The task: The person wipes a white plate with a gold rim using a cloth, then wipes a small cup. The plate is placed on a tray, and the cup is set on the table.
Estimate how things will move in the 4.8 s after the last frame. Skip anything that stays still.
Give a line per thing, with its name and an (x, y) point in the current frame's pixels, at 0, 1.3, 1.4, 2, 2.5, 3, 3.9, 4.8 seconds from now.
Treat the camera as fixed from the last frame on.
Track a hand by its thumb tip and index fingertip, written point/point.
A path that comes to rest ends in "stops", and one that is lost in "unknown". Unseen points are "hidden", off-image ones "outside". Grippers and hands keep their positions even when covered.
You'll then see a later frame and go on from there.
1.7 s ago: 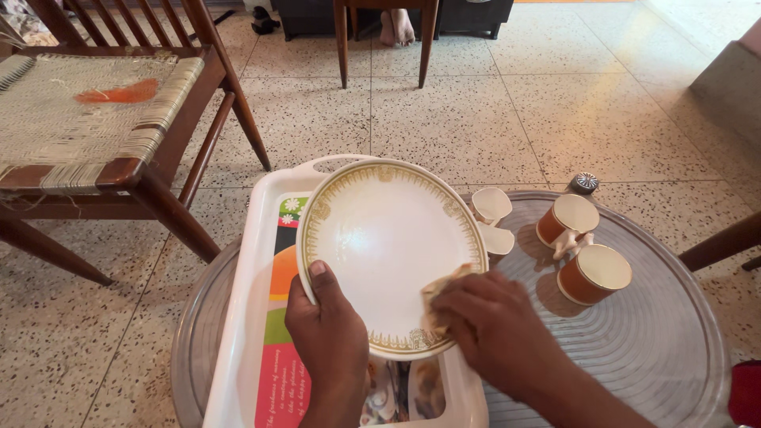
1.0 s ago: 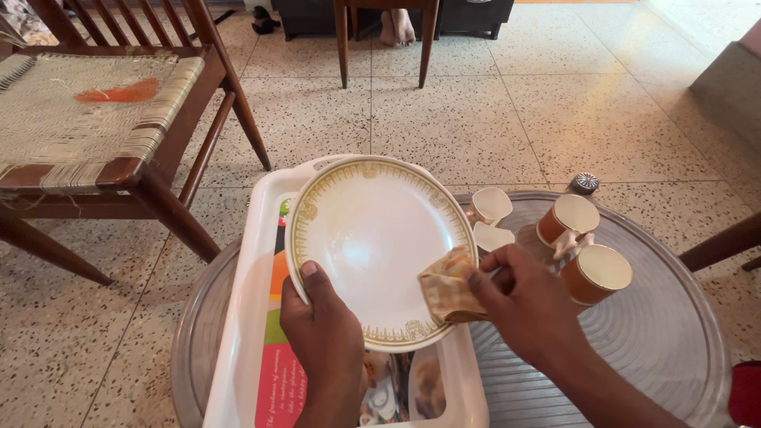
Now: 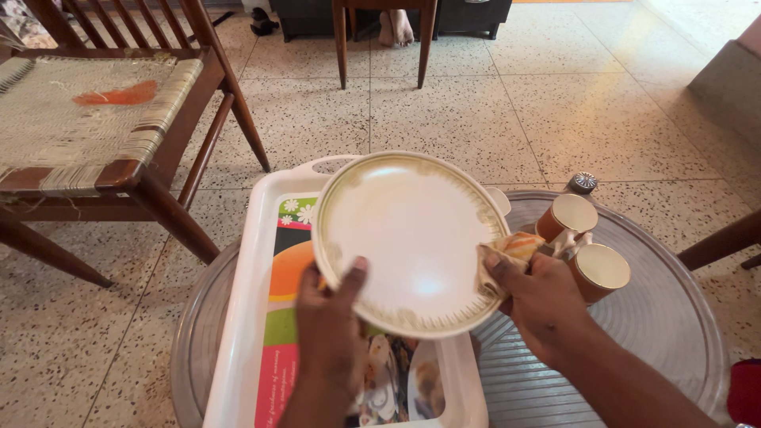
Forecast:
white plate with gold rim: (411, 245) (403, 227) (410, 229) (386, 227) (416, 257) (431, 264) (436, 277) (463, 295)
beige and orange cloth: (504, 259) (496, 260) (500, 264) (486, 271) (445, 269) (447, 263) (499, 239) (502, 231)
left hand: (361, 262)/(346, 249) (395, 282)/(353, 251) (412, 289)/(371, 253) (392, 280)/(366, 257) (380, 280)/(383, 272) (390, 279)/(392, 274) (353, 265)/(393, 277) (385, 268)/(422, 292)
right hand: (494, 253)/(482, 253) (486, 258)/(478, 251) (483, 255)/(477, 252) (472, 261)/(466, 275) (485, 249)/(501, 236) (455, 310)/(442, 277) (483, 289)/(486, 246) (490, 282)/(490, 228)

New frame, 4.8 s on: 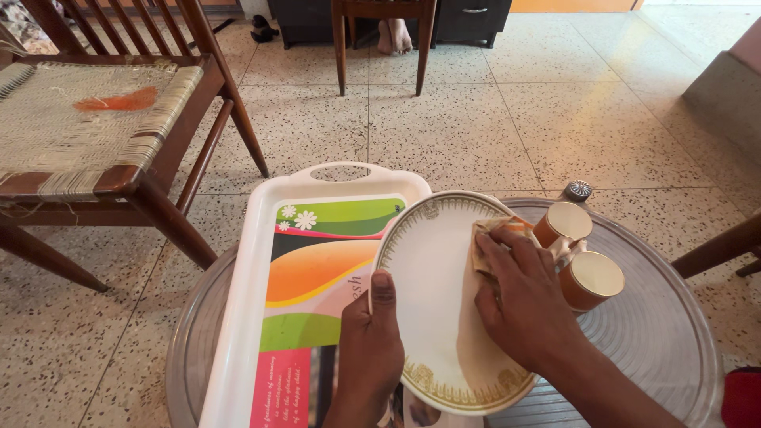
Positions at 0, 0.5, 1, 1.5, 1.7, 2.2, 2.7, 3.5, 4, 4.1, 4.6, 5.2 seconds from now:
white plate with gold rim: (458, 302) (466, 302) (428, 284) (386, 261) (391, 262) (390, 263) (381, 256) (390, 247) (370, 229) (386, 229) (376, 236) (387, 241)
beige and orange cloth: (497, 238) (419, 280) (481, 251) (446, 280) (410, 316) (411, 314) (448, 293) (424, 297) (443, 281) (428, 288) (431, 297) (419, 301)
left hand: (380, 274)/(417, 298) (371, 280)/(413, 298) (348, 276)/(385, 288) (305, 278)/(346, 278) (309, 277)/(350, 276) (303, 277)/(345, 274) (291, 274)/(333, 270) (410, 291)/(400, 269) (343, 272)/(355, 258) (397, 284)/(396, 266) (293, 272)/(312, 254) (319, 276)/(329, 260)
right hand: (485, 289)/(485, 235) (410, 360)/(394, 304) (473, 298)/(466, 263) (443, 315)/(441, 300) (416, 365)/(405, 351) (408, 373)/(395, 353) (438, 341)/(429, 325) (424, 330)/(426, 318) (445, 303)/(439, 287) (428, 316)/(427, 301) (442, 314)/(430, 298) (422, 314)/(415, 303)

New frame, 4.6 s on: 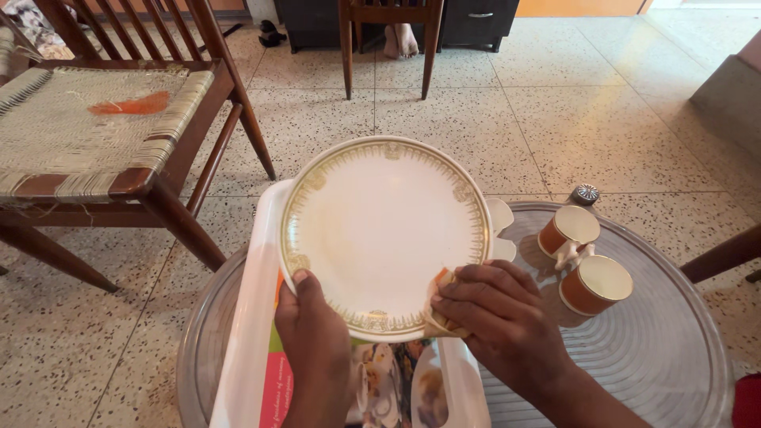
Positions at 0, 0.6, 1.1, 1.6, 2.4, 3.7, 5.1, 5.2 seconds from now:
white plate with gold rim: (385, 239) (395, 244) (405, 236) (359, 241) (423, 286) (434, 294) (435, 295) (441, 296)
beige and orange cloth: (440, 300) (428, 303) (424, 305) (504, 266) (467, 272) (460, 276) (445, 283) (426, 282)
left hand: (303, 273)/(322, 256) (329, 278)/(338, 263) (347, 278)/(347, 258) (290, 268)/(297, 254) (348, 272)/(366, 277) (363, 271)/(378, 280) (362, 274)/(379, 275) (361, 278)/(383, 281)
right hand: (451, 317)/(439, 300) (431, 317)/(424, 305) (429, 320)/(419, 307) (509, 268)/(494, 241) (507, 260)/(504, 241) (478, 292)/(466, 260) (452, 319)/(446, 272) (428, 352)/(422, 294)

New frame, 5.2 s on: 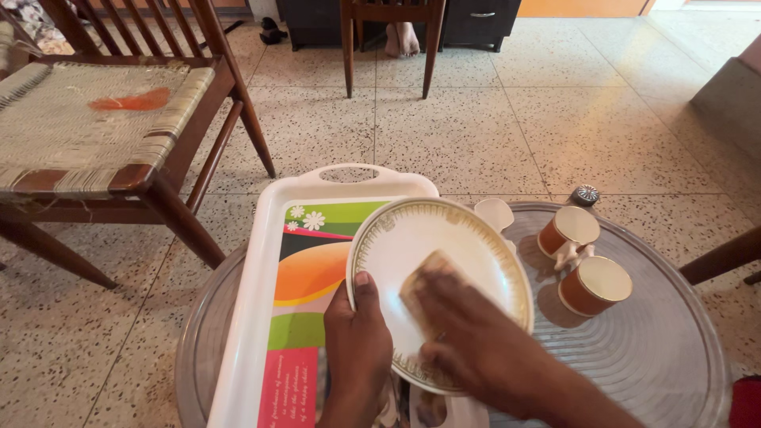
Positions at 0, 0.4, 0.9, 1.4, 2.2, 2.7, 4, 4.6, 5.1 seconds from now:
white plate with gold rim: (440, 295) (491, 321) (477, 326) (438, 290) (450, 289) (445, 289) (490, 326) (427, 281) (385, 260)
beige and orange cloth: (426, 281) (475, 223) (423, 262) (466, 257) (434, 260) (403, 291) (411, 261) (501, 248) (420, 320)
left hand: (360, 276)/(383, 280) (390, 276)/(424, 308) (397, 276)/(419, 283) (362, 275)/(375, 276) (341, 269)/(388, 275) (339, 265)/(386, 276) (395, 279)/(425, 276) (345, 271)/(369, 278) (309, 281)/(333, 271)
right hand: (427, 350)/(421, 293) (451, 291)/(460, 228) (417, 343)/(407, 287) (453, 319)/(459, 264) (429, 329)/(421, 274) (411, 356)/(396, 303) (407, 345)/(403, 278) (484, 295)/(505, 241) (417, 388)/(414, 325)

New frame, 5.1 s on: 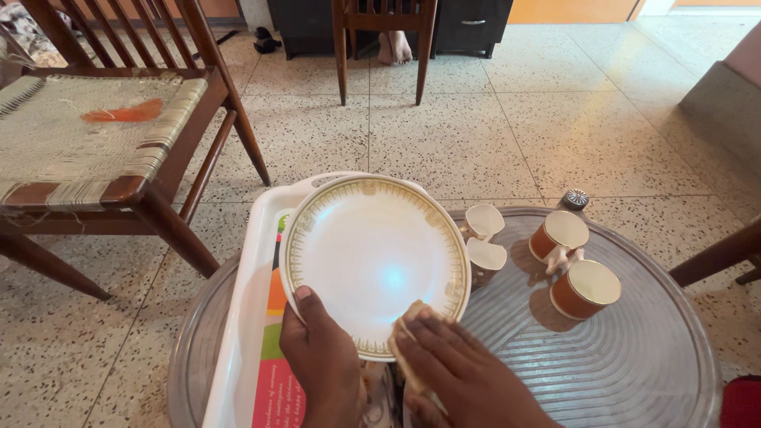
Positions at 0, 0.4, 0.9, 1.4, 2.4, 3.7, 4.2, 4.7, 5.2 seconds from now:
white plate with gold rim: (376, 267) (370, 258) (405, 264) (480, 324) (477, 332) (486, 359) (481, 356) (470, 349) (418, 294)
beige and orange cloth: (411, 326) (455, 273) (389, 317) (407, 278) (397, 281) (441, 286) (454, 275) (473, 257) (495, 270)
left hand: (300, 289)/(325, 279) (289, 287)/(311, 275) (324, 286)/(345, 275) (363, 281)/(408, 281) (370, 280)/(407, 289) (424, 307)/(418, 301) (427, 324)/(423, 299) (414, 300)/(418, 286) (326, 286)/(342, 281)
right hand: (409, 394)/(406, 332) (459, 325)/(451, 279) (403, 390)/(380, 343) (400, 365)/(393, 299) (390, 372)/(382, 311) (445, 285)/(439, 257) (458, 273)/(454, 253) (481, 254)/(477, 236) (504, 249)/(502, 244)

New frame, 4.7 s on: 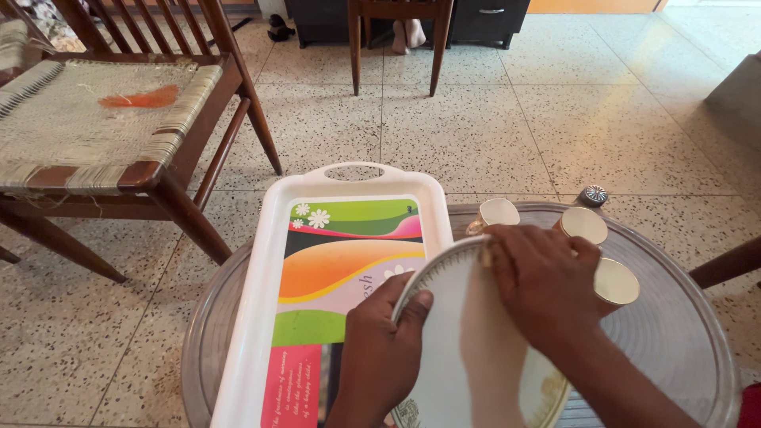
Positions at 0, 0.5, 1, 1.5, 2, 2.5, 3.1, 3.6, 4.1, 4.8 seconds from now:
white plate with gold rim: (482, 345) (430, 287) (412, 269) (410, 269) (413, 266) (489, 330) (494, 340) (495, 342) (520, 343) (512, 337)
beige and orange cloth: (487, 252) (509, 266) (498, 274) (480, 318) (488, 298) (533, 266) (506, 261) (495, 259) (456, 240) (438, 244)
left hand: (426, 293)/(430, 280) (338, 276)/(354, 271) (319, 287)/(330, 284) (319, 288)/(328, 279) (319, 269)/(344, 274) (401, 287)/(414, 297) (411, 297)/(428, 301) (411, 299)/(426, 304) (398, 280)/(429, 298) (385, 270)/(418, 310)
right hand: (496, 249)/(493, 231) (519, 245)/(517, 240) (511, 253)/(505, 261) (487, 303)/(478, 313) (500, 278)/(485, 292) (543, 253)/(543, 264) (500, 274)/(523, 236) (512, 278)/(509, 252) (467, 303)/(438, 261) (456, 310)/(426, 269)

